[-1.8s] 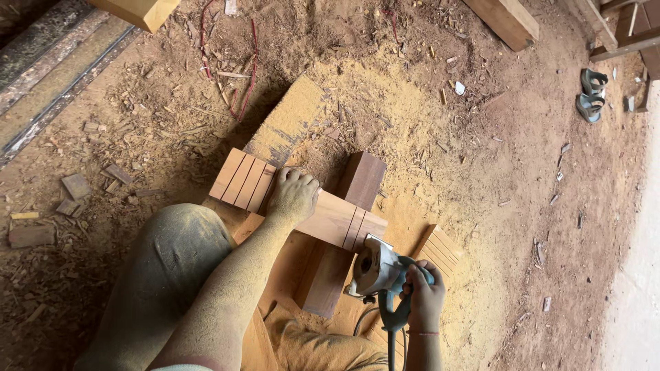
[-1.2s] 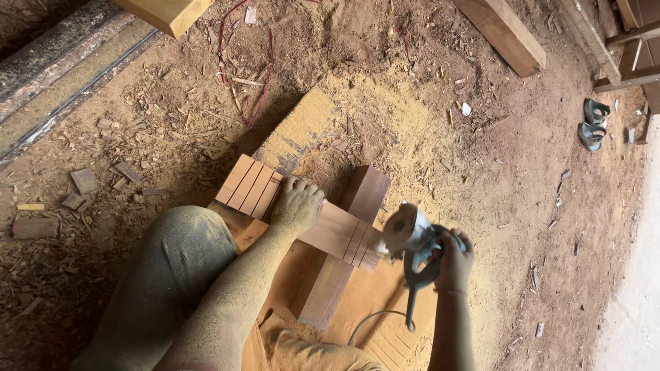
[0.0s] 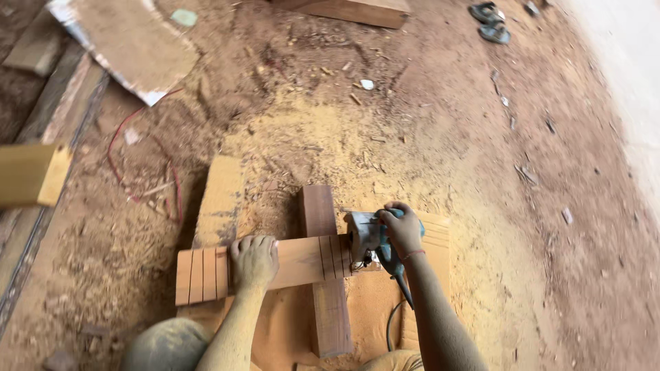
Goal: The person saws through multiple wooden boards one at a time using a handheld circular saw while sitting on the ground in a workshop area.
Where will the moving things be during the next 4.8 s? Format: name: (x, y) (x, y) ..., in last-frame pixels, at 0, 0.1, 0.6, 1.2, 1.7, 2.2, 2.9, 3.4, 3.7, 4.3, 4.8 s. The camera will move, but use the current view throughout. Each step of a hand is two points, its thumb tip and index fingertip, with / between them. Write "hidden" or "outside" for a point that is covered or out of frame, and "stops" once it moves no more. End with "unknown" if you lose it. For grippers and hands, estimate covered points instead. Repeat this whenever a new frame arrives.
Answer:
teal handheld circular saw: (373, 237) (375, 235) (382, 234) (377, 234) (380, 290) (329, 330) (334, 328) (343, 336) (353, 313) (348, 305) (348, 299)
pinkish wooden board with saw grooves: (268, 267) (270, 268) (268, 258) (263, 260) (267, 262) (260, 252) (263, 272) (264, 266) stops
left hand: (276, 243)/(272, 241) (277, 243)/(274, 239) (276, 237)/(271, 232) (272, 237)/(265, 234) (283, 245)/(267, 229) (265, 267)/(276, 240) (294, 245)/(268, 252) (287, 252)/(272, 242) (284, 249)/(268, 246) stops
right hand: (382, 212)/(385, 207) (383, 213)/(386, 209) (388, 213)/(391, 211) (382, 214)/(385, 212) (400, 278)/(402, 273) (341, 316)/(344, 310) (338, 315)/(343, 311) (357, 320)/(360, 315) (373, 297)/(376, 292) (366, 286)/(368, 283) (367, 282)/(369, 278)

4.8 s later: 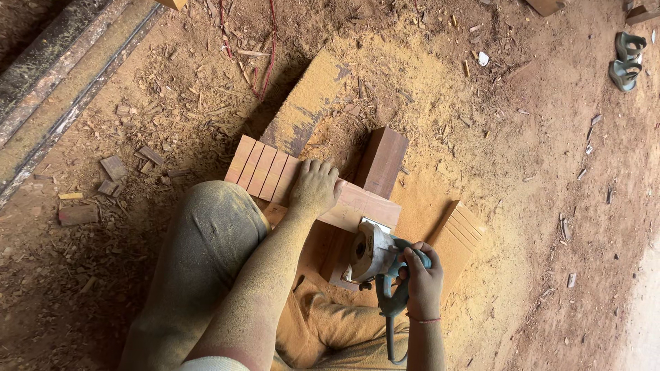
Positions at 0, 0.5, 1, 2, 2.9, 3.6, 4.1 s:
teal handheld circular saw: (383, 257) (383, 253) (386, 242) (409, 184) (406, 202) (397, 253) (421, 212)
right hand: (409, 251)/(411, 248) (410, 246)/(413, 245) (414, 236)/(417, 234) (442, 172)/(447, 170) (436, 189)/(440, 185) (426, 245)/(429, 244) (454, 208)/(458, 206)

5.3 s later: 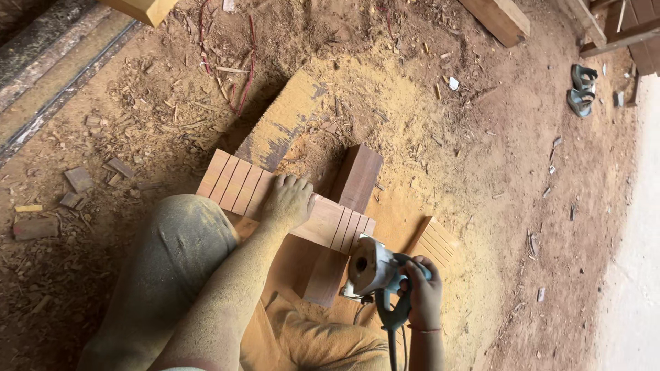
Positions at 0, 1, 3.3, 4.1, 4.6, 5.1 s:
teal handheld circular saw: (381, 271) (375, 258) (351, 250) (344, 260) (348, 256) (355, 266)
plain yellow wooden board: (142, 9) (142, 9) (142, 9) outside outside (204, 2)
left hand: (316, 197)/(307, 191) (314, 197)/(305, 190) outside (168, 13)/outside (187, 15)/outside (208, 73)/outside
right hand: (411, 263)/(414, 260) (404, 249)/(407, 247) (372, 239)/(377, 239) (367, 249)/(372, 250) (369, 254)/(375, 254) (368, 260)/(371, 259)

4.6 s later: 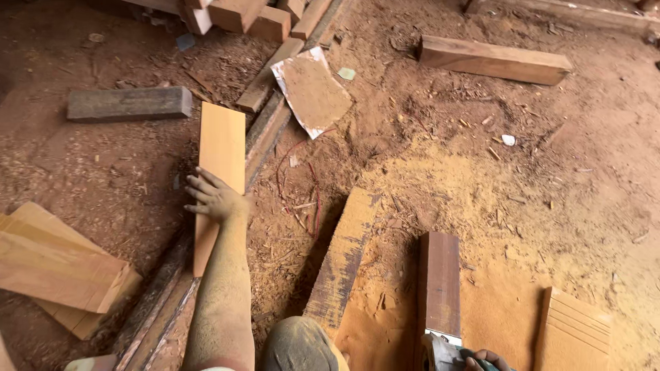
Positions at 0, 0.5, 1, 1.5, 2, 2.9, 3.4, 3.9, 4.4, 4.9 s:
teal handheld circular saw: (447, 355) (453, 366) outside outside outside outside (460, 363) (457, 339) (464, 294) outside
plain yellow wooden board: (220, 185) (246, 212) (372, 300) (372, 306) (377, 307) (378, 306) (378, 305) stops
left hand: (256, 197)/(197, 169) (273, 232)/(237, 184) (369, 330)/(391, 273) (396, 321)/(392, 278) (396, 295)/(386, 292) stops
right hand: (469, 347)/(476, 345) (465, 356)/(470, 354) outside outside (487, 370)/(491, 367) (486, 360)/(489, 357) (487, 350)/(490, 347) (486, 324)/(490, 320) (488, 273)/(493, 268) (503, 362)/(507, 357)

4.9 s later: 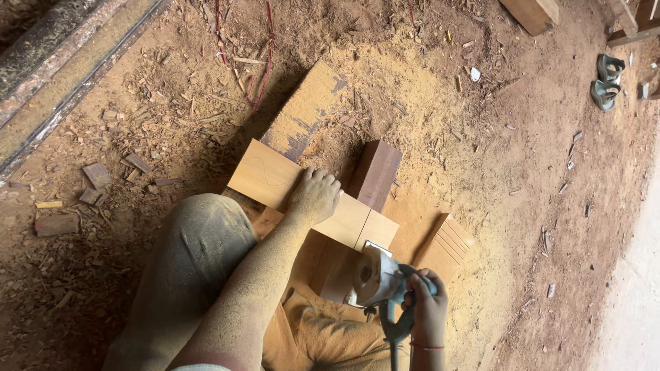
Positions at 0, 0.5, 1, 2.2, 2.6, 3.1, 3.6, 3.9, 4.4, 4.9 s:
teal handheld circular saw: (386, 281) (405, 226) (393, 288) (403, 273) (430, 231) (426, 302) (393, 279) (378, 272) stops
left hand: (342, 194)/(333, 191) (339, 197)/(330, 193) (338, 197)/(330, 194) (337, 198)/(329, 195) (339, 204)/(332, 182) (316, 210)/(323, 193) (338, 189)/(327, 179) stops
right hand: (416, 274)/(420, 271) (435, 217)/(440, 214) (424, 283)/(429, 279) (433, 269)/(437, 266) (463, 233)/(469, 230) (467, 312)/(473, 305) (425, 284)/(429, 279) (405, 269)/(409, 266) (404, 264)/(407, 260) (403, 264)/(407, 260)

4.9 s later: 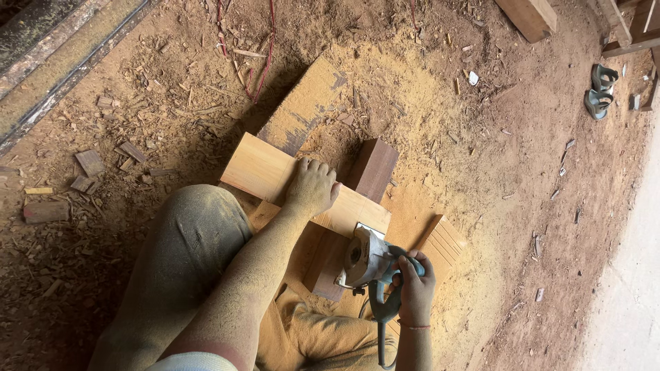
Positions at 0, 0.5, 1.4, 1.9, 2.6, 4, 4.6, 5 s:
teal handheld circular saw: (373, 263) (377, 255) (391, 218) (405, 226) (403, 215) (406, 222) (389, 228) (402, 230)
plain yellow wooden board: (307, 190) (307, 189) (305, 188) (305, 187) (301, 187) (298, 189) (280, 213) (297, 196)
left hand: (339, 184)/(325, 177) (339, 184)/(325, 179) (340, 183)/(327, 177) (341, 182)/(328, 178) (338, 184)/(327, 182) (333, 181)/(322, 179) (301, 198)/(295, 195) (306, 182)/(304, 173)
right hand: (403, 257)/(407, 253) (406, 250)/(410, 247) (423, 207)/(428, 204) (439, 220)/(443, 217) (435, 203)/(439, 201) (438, 209)/(442, 205) (404, 208)/(407, 206) (418, 212)/(419, 211)

